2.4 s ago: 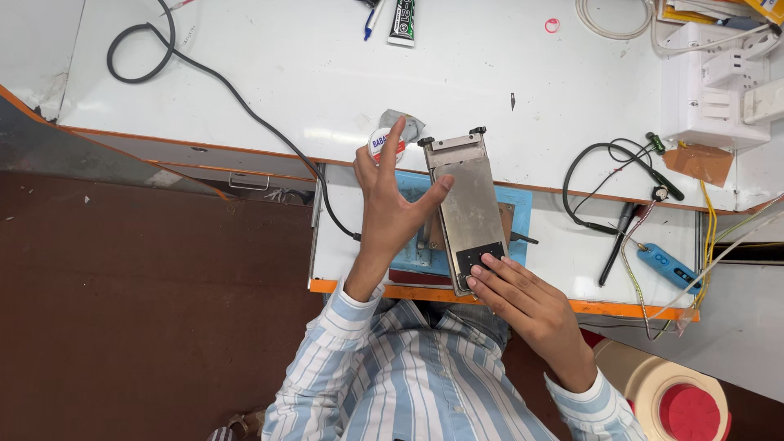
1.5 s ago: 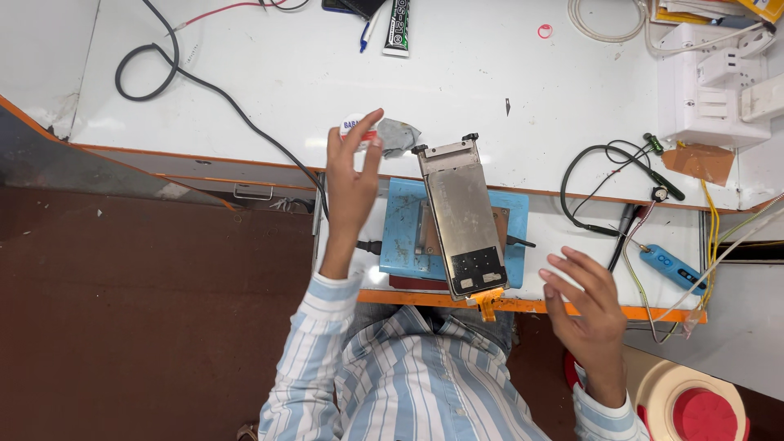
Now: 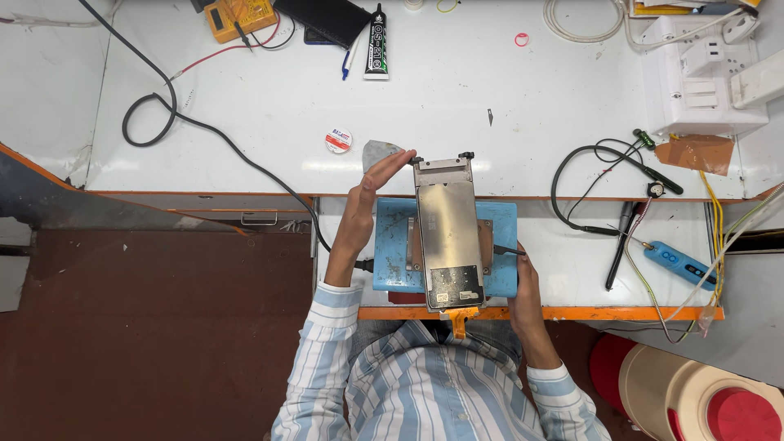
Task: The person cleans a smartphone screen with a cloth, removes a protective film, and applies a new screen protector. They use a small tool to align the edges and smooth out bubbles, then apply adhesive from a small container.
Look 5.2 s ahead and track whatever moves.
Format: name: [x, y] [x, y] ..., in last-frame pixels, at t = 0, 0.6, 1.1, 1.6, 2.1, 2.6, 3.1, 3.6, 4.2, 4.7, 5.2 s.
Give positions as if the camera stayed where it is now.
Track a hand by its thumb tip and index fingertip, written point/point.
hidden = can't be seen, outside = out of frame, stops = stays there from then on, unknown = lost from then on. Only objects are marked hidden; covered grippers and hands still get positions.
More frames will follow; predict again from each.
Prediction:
metal display backplate: [450, 245] [455, 244] [457, 241] [455, 241] [453, 239] [456, 239] [455, 239] [454, 238] [454, 233] [604, 146] [550, 143]
left hand: [367, 181]/[410, 157] [375, 181]/[419, 154] [383, 181]/[423, 152] [411, 190]/[412, 150] [445, 255]/[439, 199] [447, 253]/[441, 198] [448, 256]/[439, 200] [444, 322]/[451, 270] [448, 298]/[450, 271] [433, 296]/[431, 271] [429, 309]/[433, 281]
right hand: [523, 255]/[508, 239] [519, 259]/[512, 237] [521, 257]/[509, 239] [541, 253]/[540, 226] [460, 281]/[459, 232] [462, 281]/[459, 232] [463, 282]/[458, 232] [477, 305]/[469, 271] [481, 290]/[474, 271] [638, 197]/[631, 186] [548, 190]/[550, 174]

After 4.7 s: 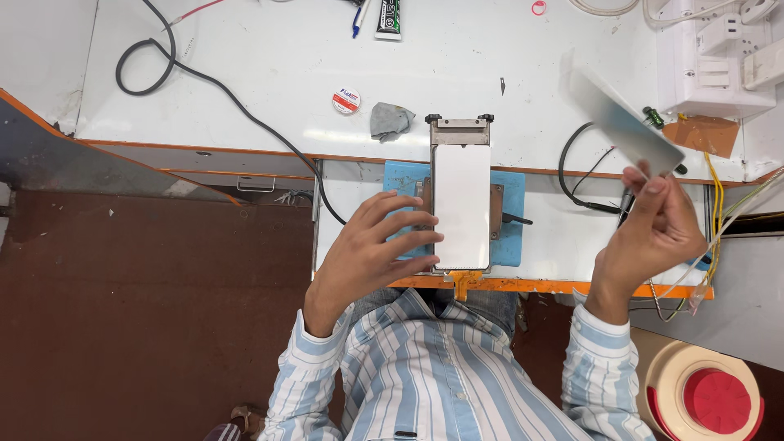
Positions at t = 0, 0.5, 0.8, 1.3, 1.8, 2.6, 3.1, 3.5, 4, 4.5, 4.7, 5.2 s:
metal display backplate: [620, 116] [558, 118] stops
white backlight sheets: [462, 207] [461, 207] [467, 205] [469, 196] [469, 196] [472, 196] [482, 195] [483, 193] [499, 202] [514, 230] [532, 283] [481, 359]
left hand: [435, 266]/[435, 240] [430, 278]/[435, 251] [428, 272]/[432, 265] [451, 258]/[462, 255] [441, 263]/[441, 246] [433, 270]/[439, 244] [431, 259]/[446, 250] [458, 250]/[463, 223] [458, 231]/[457, 200] [459, 256]/[455, 227] [447, 254]/[455, 234] [445, 262]/[455, 233]
right hand: [645, 173]/[639, 162] [551, 168]/[554, 152] [546, 176]/[552, 164] [468, 281]/[473, 241] [480, 273]/[477, 249] [485, 273]/[479, 252] [483, 269]/[480, 251] [485, 270]/[476, 248] [514, 236]/[539, 217] [507, 246]/[511, 232] [506, 274]/[512, 261] [495, 344]/[498, 336]

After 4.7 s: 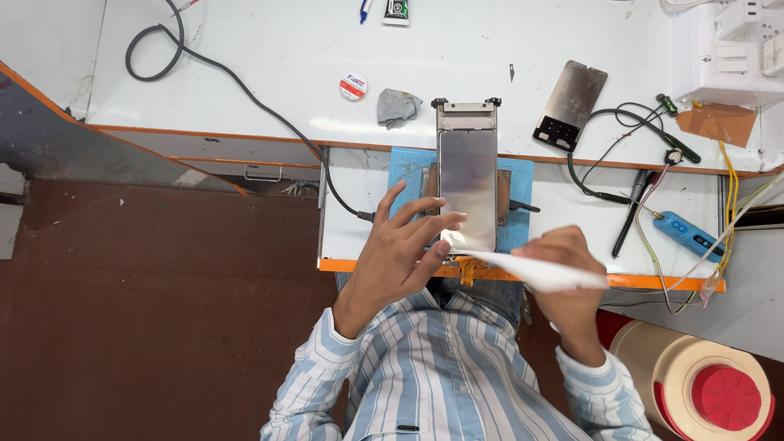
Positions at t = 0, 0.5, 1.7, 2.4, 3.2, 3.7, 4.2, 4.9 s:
white backlight sheets: [539, 271] [487, 347] [569, 108] stops
left hand: [453, 242]/[461, 222] [451, 249]/[462, 221] [433, 267]/[442, 255] [461, 297]/[471, 288] [458, 290]/[469, 285] [458, 292]/[468, 286] [450, 292]/[463, 284] [456, 257]/[453, 204]
right hand: [512, 263]/[519, 250] [501, 334]/[503, 325] [600, 134]/[612, 128] [478, 281]/[477, 258] [492, 271]/[496, 264] [516, 271]/[524, 265] [592, 225]/[597, 221] [507, 161]/[516, 160]

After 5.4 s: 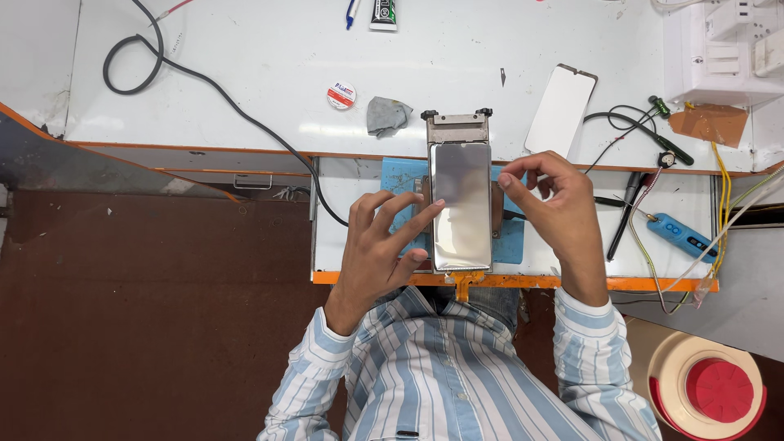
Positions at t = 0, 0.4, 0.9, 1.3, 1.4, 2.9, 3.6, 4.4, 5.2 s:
shiny translucent film: [462, 206] [472, 207] [470, 206] [471, 206] [472, 207] [482, 351] [643, 302] [559, 119] [559, 119]
left hand: [431, 256]/[438, 208] [449, 263]/[452, 214] [449, 259]/[454, 212] [451, 262]/[456, 216] [451, 262]/[456, 216] [423, 277]/[440, 230] [445, 273]/[447, 257] [442, 279]/[445, 263] [450, 292]/[447, 258]
right hand: [498, 182]/[505, 176] [486, 181]/[503, 179] [487, 182]/[506, 170] [493, 186]/[503, 169] [493, 188]/[505, 172] [523, 399]/[519, 398] [660, 253]/[709, 243] [597, 108]/[606, 99] [461, 288]/[466, 271]

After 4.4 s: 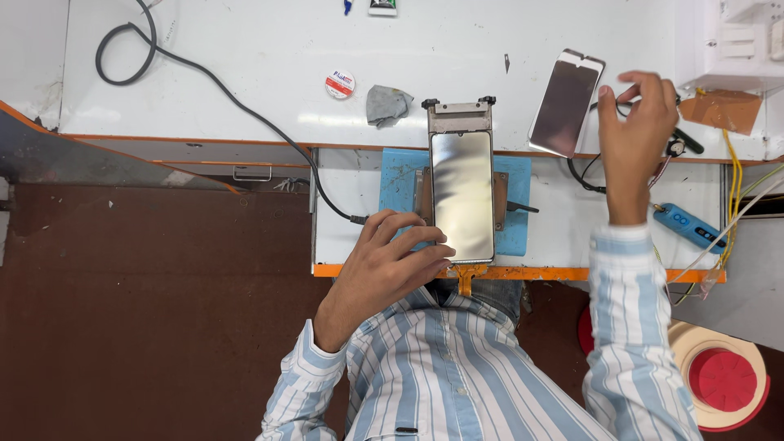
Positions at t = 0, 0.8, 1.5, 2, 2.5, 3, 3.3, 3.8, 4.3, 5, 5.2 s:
left hand: [445, 272]/[447, 256] [452, 284]/[449, 250] [457, 280]/[452, 250] [455, 279]/[450, 251] [454, 279]/[447, 252] [441, 270]/[438, 253] [413, 251]/[414, 241] [402, 246]/[404, 238] [392, 241]/[394, 232] [386, 232]/[386, 224] [386, 234]/[386, 228]
right hand: [604, 95]/[614, 86] [464, 281]/[469, 264] [467, 272]/[474, 263] [492, 268]/[497, 262] [512, 265]/[523, 260] [594, 226]/[604, 237] [585, 221]/[591, 220] [605, 224]/[613, 222] [613, 218]/[608, 217] [548, 101]/[556, 85] [500, 79]/[503, 46]

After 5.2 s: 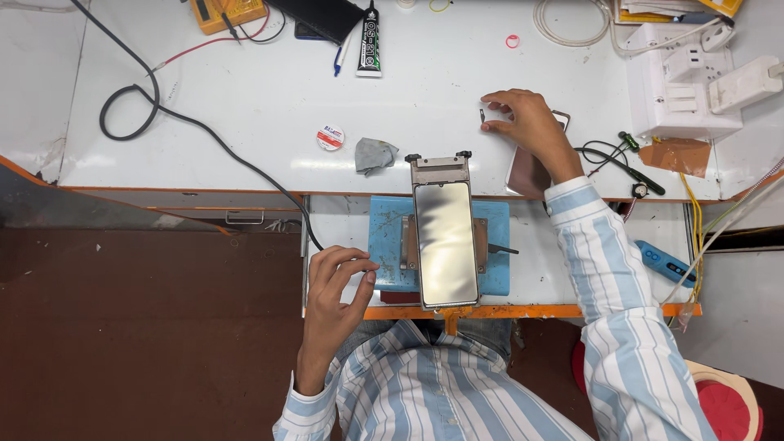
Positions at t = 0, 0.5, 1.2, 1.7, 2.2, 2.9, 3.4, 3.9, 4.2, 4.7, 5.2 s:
small scalpel blade: [483, 116] [489, 116] [477, 309] [470, 307] [473, 305] [471, 305] [469, 305] [471, 305] stops
left hand: [375, 275]/[375, 268] [371, 273]/[373, 267] [446, 308]/[441, 288] [449, 309]/[442, 288] [452, 311]/[445, 290] [454, 310]/[448, 292] [454, 310]/[450, 291] [456, 312]/[449, 293] [457, 311]/[451, 292] [462, 307]/[455, 293] [463, 305]/[457, 293]
right hand: [478, 128]/[480, 99] [482, 116]/[494, 106] [480, 324]/[484, 315] [472, 323]/[476, 315] [475, 324]/[475, 317] [473, 325]/[471, 318] [467, 322]/[465, 317] [469, 323]/[468, 319] [467, 321]/[466, 317] [471, 322]/[473, 321] [473, 324]/[476, 322]

